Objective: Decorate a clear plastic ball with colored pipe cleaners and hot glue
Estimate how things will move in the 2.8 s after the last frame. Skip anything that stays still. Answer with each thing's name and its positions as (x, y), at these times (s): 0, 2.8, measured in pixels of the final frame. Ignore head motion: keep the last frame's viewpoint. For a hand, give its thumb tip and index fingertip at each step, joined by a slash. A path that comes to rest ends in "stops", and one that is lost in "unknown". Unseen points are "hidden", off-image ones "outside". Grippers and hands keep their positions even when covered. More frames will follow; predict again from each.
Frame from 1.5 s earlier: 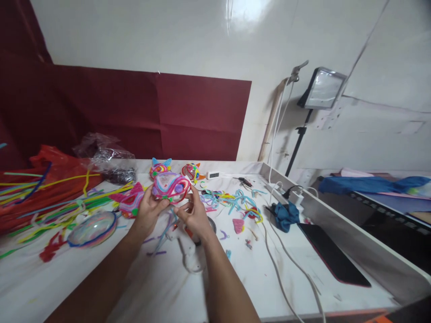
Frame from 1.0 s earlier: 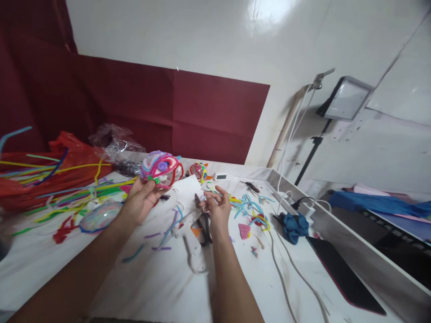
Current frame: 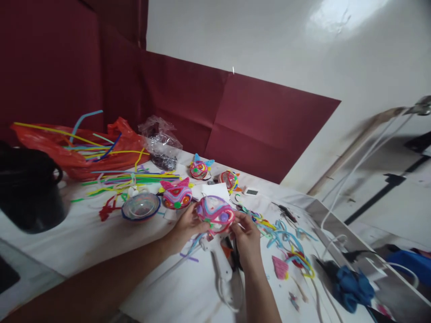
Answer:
clear ball decorated with pink, purple and red pipe cleaners: (214, 214) (188, 227)
bunch of red pipe cleaner pieces: (108, 209) (101, 200)
left hand: (210, 226)/(208, 203) (102, 186)/(104, 188)
right hand: (230, 221)/(232, 215) (220, 229)/(212, 221)

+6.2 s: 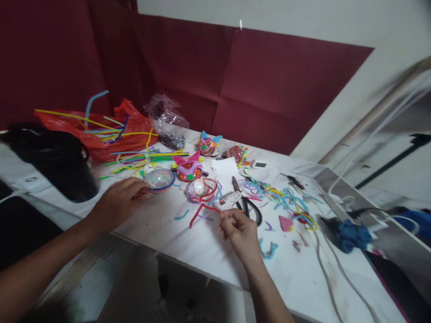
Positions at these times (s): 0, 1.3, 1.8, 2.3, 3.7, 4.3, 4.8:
short red pipe cleaner: (204, 209) (210, 218) (190, 216) (195, 219) (211, 216) (218, 206) (226, 197)
left hand: (152, 195)/(153, 191) (197, 217)/(202, 223) (188, 214)/(204, 220) (185, 211)/(194, 215) (205, 215)/(207, 216) (210, 203)/(213, 205) (220, 191)/(224, 191)
right hand: (220, 213)/(219, 221) (217, 220)/(213, 223) (208, 218)/(205, 232) (195, 214)/(192, 225) (216, 217)/(213, 217) (222, 207)/(221, 201) (229, 195)/(225, 194)

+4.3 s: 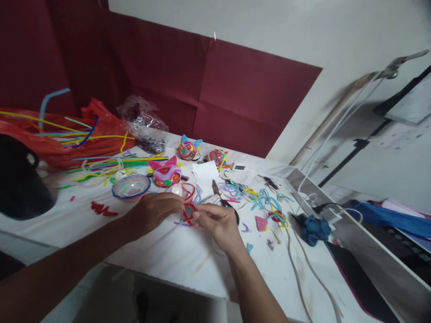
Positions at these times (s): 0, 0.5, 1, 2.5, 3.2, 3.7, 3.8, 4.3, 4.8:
short red pipe cleaner: (189, 214) (200, 203) (199, 203) (196, 203) (197, 206) (196, 208) (196, 209) (199, 208) (200, 201)
left hand: (180, 210)/(185, 212) (194, 197)/(198, 197) (198, 203)/(203, 199) (195, 197)/(198, 199) (198, 202)/(193, 208) (198, 205)/(193, 213) (198, 205)/(192, 213) (198, 205)/(197, 213) (179, 181)/(180, 183)
right hand: (193, 214)/(192, 208) (201, 200)/(199, 200) (200, 200)/(199, 202) (203, 201)/(207, 197) (199, 205)/(204, 200) (196, 206)/(201, 205) (196, 207)/(200, 206) (199, 204)/(205, 203) (204, 196)/(206, 200)

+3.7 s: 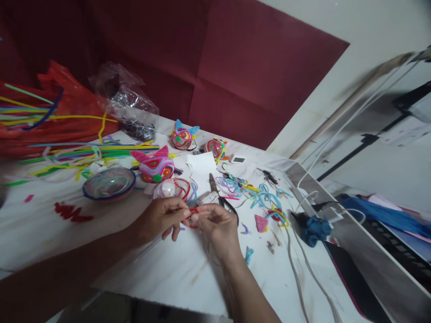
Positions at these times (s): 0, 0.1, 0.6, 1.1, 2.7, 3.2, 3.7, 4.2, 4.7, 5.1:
clear ball decorated with pink, purple and red pipe cleaners: (173, 190) (173, 190) (173, 190) (170, 194) (212, 203) (228, 184) (202, 204) (206, 208) stops
short red pipe cleaner: (191, 216) (190, 216) (194, 216) (196, 207) (234, 209) (247, 199) (227, 202) (212, 206) (210, 204) (209, 205)
left hand: (193, 213)/(186, 221) (192, 213)/(185, 220) (193, 212)/(191, 219) (168, 180)/(170, 181) (191, 170)/(205, 182) (204, 180)/(201, 175) (200, 189)/(191, 193) (206, 197)/(204, 197) (204, 200)/(205, 197) (205, 201)/(200, 199)
right hand: (190, 214)/(196, 212) (190, 215)/(195, 212) (194, 212)/(201, 208) (200, 202)/(202, 205) (242, 200)/(239, 199) (256, 191)/(247, 196) (235, 199)/(234, 201) (223, 199)/(221, 198) (222, 196)/(219, 199) (221, 198)/(217, 198)

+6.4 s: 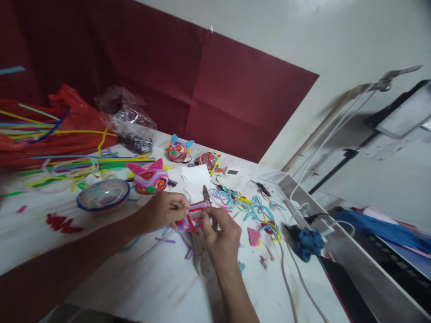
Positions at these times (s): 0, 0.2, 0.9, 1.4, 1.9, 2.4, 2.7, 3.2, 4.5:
clear ball decorated with pink, purple and red pipe cleaners: (193, 216) (191, 217) (189, 219) (188, 218) (188, 217) (186, 218) (185, 215) (186, 217) (183, 219)
left hand: (190, 215)/(188, 214) (188, 219)/(185, 217) (182, 224)/(183, 224) (183, 223)/(184, 225) (180, 222)/(184, 224) (180, 218)/(181, 217) (181, 212)/(181, 213) (182, 212)/(181, 213) (182, 216)/(180, 215)
right hand: (206, 213)/(200, 214) (203, 213)/(201, 218) (196, 217)/(200, 222) (196, 217)/(201, 222) (196, 217)/(200, 222) (189, 218)/(197, 216) (190, 218)/(196, 210) (198, 216)/(191, 216) (194, 223)/(190, 216)

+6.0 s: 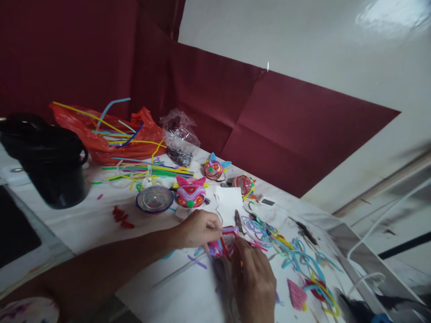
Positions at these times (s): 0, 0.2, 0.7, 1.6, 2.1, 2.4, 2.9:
short red pipe cleaner: (227, 242) (226, 241) (227, 241) (230, 236) (229, 231) (232, 231) (231, 234)
left hand: (220, 237)/(219, 236) (222, 236)/(219, 235) (224, 236)/(219, 233) (226, 229)/(220, 229) (225, 227)/(220, 226) (227, 225)/(222, 227) (227, 228)/(222, 231)
right hand: (231, 251)/(234, 238) (232, 250)/(235, 239) (230, 251)/(232, 239) (250, 246)/(237, 238) (238, 248)/(233, 248) (242, 246)/(235, 249) (240, 249)/(235, 258)

